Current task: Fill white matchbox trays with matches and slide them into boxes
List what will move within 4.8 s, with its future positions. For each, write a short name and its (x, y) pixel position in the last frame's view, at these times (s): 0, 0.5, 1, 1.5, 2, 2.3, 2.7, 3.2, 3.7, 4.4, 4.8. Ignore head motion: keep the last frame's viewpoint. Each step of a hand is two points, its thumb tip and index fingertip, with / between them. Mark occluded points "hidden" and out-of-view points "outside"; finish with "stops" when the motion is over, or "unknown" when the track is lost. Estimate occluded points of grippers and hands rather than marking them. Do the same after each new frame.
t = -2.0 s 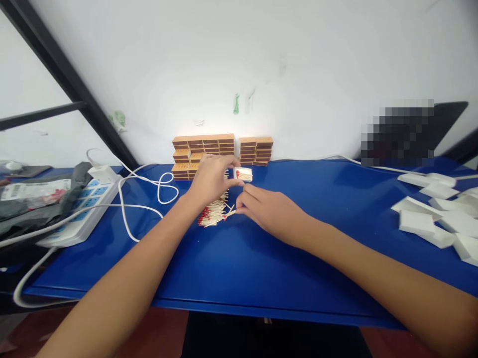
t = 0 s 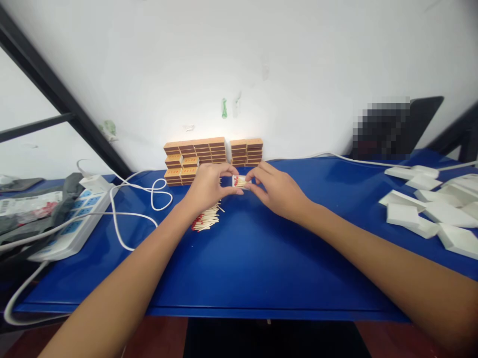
white matchbox tray: (240, 182) (239, 178) (238, 178) (240, 181) (241, 183) (242, 183) (242, 183) (242, 183) (234, 174) (235, 176) (244, 183)
small bunch of red-tipped matches: hidden hidden (206, 231) (242, 180) hidden hidden hidden hidden hidden hidden hidden
small bunch of red-tipped matches: hidden hidden hidden hidden hidden hidden hidden hidden hidden (223, 227) (246, 182)
left hand: (245, 193)/(239, 177) (243, 188)/(236, 174) (241, 187)/(235, 174) (243, 192)/(237, 177) (246, 194)/(240, 178) (247, 195)/(241, 179) (245, 194)/(240, 178) (246, 194)/(241, 179) (236, 181)/(230, 172) (237, 184)/(231, 173) (246, 194)/(240, 179)
right hand: (248, 184)/(248, 184) (214, 223)/(214, 224) (213, 223)/(217, 227) (254, 178)/(253, 181) (250, 183)/(252, 185) (250, 183)/(252, 185) (252, 182)/(253, 184) (250, 184)/(252, 186) (219, 220)/(218, 218) (224, 224)/(227, 226) (249, 183)/(251, 185)

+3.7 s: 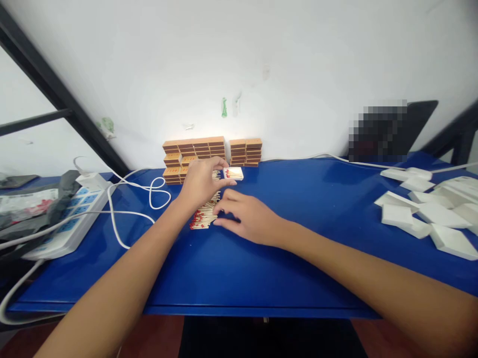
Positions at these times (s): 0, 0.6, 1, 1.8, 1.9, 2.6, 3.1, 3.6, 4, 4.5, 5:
white matchbox tray: (233, 174) (234, 175) (243, 183) (237, 178) (237, 177) (237, 179) (245, 183) (235, 175) stops
small bunch of red-tipped matches: hidden (221, 226) (245, 182) hidden hidden hidden hidden hidden hidden hidden hidden
small bunch of red-tipped matches: hidden hidden (208, 238) (208, 238) (208, 238) (228, 202) (246, 180) hidden hidden hidden hidden
left hand: (235, 181)/(230, 171) (236, 184)/(231, 172) (245, 194)/(240, 179) (238, 187)/(232, 174) (239, 188)/(232, 173) (234, 186)/(234, 176) (249, 194)/(242, 178) (238, 185)/(232, 172) stops
right hand: (218, 220)/(217, 217) (223, 223)/(226, 225) (248, 182)/(250, 185) (223, 222)/(229, 225) (220, 224)/(224, 228) (233, 199)/(237, 202) (250, 178)/(251, 180) (225, 227)/(217, 232) (203, 239)/(205, 242) (208, 231)/(205, 238) (208, 234)/(209, 238)

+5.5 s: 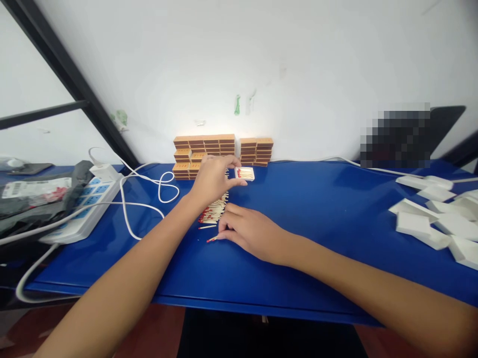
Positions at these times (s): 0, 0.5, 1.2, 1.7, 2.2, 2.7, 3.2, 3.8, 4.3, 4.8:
white matchbox tray: (245, 174) (254, 183) (251, 180) (245, 174) (248, 180) (246, 175) (244, 173) (244, 174) (244, 173) (250, 179)
small bunch of red-tipped matches: (213, 239) (255, 181) hidden hidden hidden hidden hidden hidden hidden hidden
small bunch of red-tipped matches: hidden hidden hidden (206, 230) (249, 176) hidden hidden hidden hidden hidden
small bunch of red-tipped matches: hidden hidden hidden hidden hidden hidden hidden (208, 229) (207, 230) (251, 176)
left hand: (247, 185)/(241, 170) (257, 195)/(251, 179) (254, 190)/(249, 176) (247, 185)/(241, 170) (249, 190)/(245, 175) (247, 184)/(243, 172) (247, 181)/(240, 169) (246, 182)/(239, 169) (246, 183)/(239, 169) (251, 189)/(246, 173)
right hand: (216, 234)/(222, 237) (257, 181)/(259, 183) (254, 181)/(258, 182) (214, 228)/(215, 230) (257, 177)/(256, 180) (249, 185)/(248, 188) (217, 228)/(214, 229) (217, 229)/(218, 232) (213, 230)/(217, 232) (261, 173)/(261, 176)

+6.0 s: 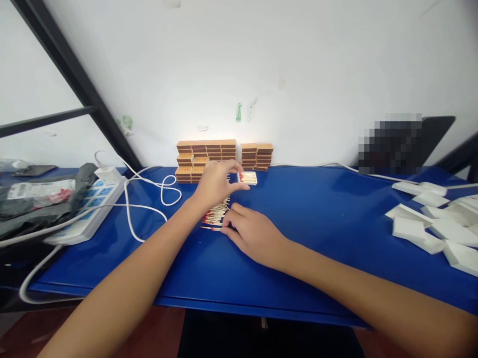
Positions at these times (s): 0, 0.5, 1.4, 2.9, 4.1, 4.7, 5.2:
white matchbox tray: (248, 178) (247, 180) (249, 180) (250, 182) (247, 179) (253, 187) (247, 174)
small bunch of red-tipped matches: (216, 229) (231, 218) hidden hidden hidden hidden hidden
small bunch of red-tipped matches: hidden hidden hidden hidden (213, 233) (255, 184) hidden
left hand: (250, 189)/(243, 175) (249, 189)/(243, 177) (248, 188)/(246, 178) (253, 193)/(246, 177) (250, 189)/(242, 176) (256, 197)/(251, 180) (249, 185)/(244, 165)
right hand: (225, 227)/(227, 230) (240, 215)/(241, 220) (244, 199)/(246, 203) (261, 179)/(263, 181) (219, 230)/(221, 233) (260, 181)/(260, 183) (221, 224)/(220, 223)

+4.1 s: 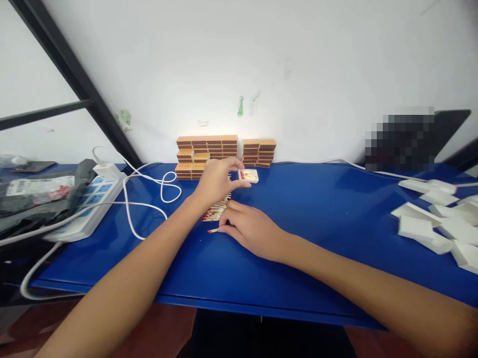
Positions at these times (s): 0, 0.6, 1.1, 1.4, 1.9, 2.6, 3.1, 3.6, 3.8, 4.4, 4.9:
white matchbox tray: (249, 176) (255, 184) (249, 172) (250, 172) (248, 172) (254, 180) (256, 185) (259, 200) stops
small bunch of red-tipped matches: (214, 231) (256, 181) hidden hidden hidden hidden hidden hidden hidden hidden hidden
small bunch of red-tipped matches: hidden hidden hidden (210, 224) (208, 237) (255, 178) hidden hidden hidden hidden hidden
left hand: (251, 187)/(243, 173) (257, 195)/(252, 178) (250, 182)/(245, 162) (251, 181)/(246, 161) (250, 182)/(245, 161) (256, 190)/(252, 174) (258, 194)/(254, 178) (262, 211)/(261, 187) (260, 208)/(259, 190) stops
right hand: (219, 228)/(222, 231) (262, 178)/(261, 180) (221, 222)/(221, 221) (219, 225)/(218, 227) (218, 233)/(219, 237) (263, 178)/(262, 180) (261, 181)/(262, 184) (261, 193)/(263, 195) (263, 194)/(265, 196) (262, 194)/(261, 197) (263, 193)/(260, 196)

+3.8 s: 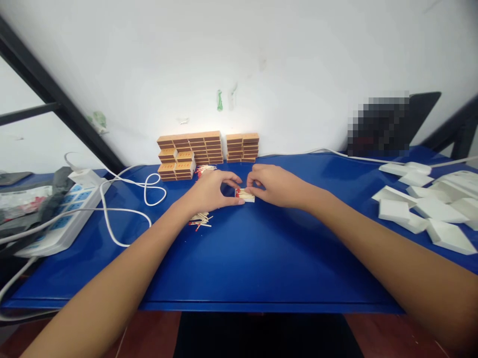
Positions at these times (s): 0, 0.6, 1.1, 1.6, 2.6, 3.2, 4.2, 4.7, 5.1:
white matchbox tray: (245, 196) (245, 196) (245, 196) (244, 196) (236, 183) (237, 184) (238, 190) (231, 176) (238, 174)
orange matchbox sleeve: (250, 135) (250, 135) (250, 135) (250, 135) (250, 135) (250, 135) (250, 135) (262, 132) (255, 170)
left hand: (246, 204)/(244, 185) (245, 205)/(244, 187) (245, 205)/(244, 186) (244, 205)/(244, 184) (236, 191)/(233, 173) (236, 192)/(233, 173) (238, 199)/(236, 180) (232, 183)/(228, 168) (240, 181)/(236, 173)
right hand: (249, 189)/(252, 191) (247, 189)/(247, 192) (249, 188)/(246, 192) (247, 188)/(245, 193) (215, 223)/(217, 226) (212, 231)/(216, 234) (256, 149)/(259, 157) (263, 129)/(269, 134) (258, 162)/(261, 171)

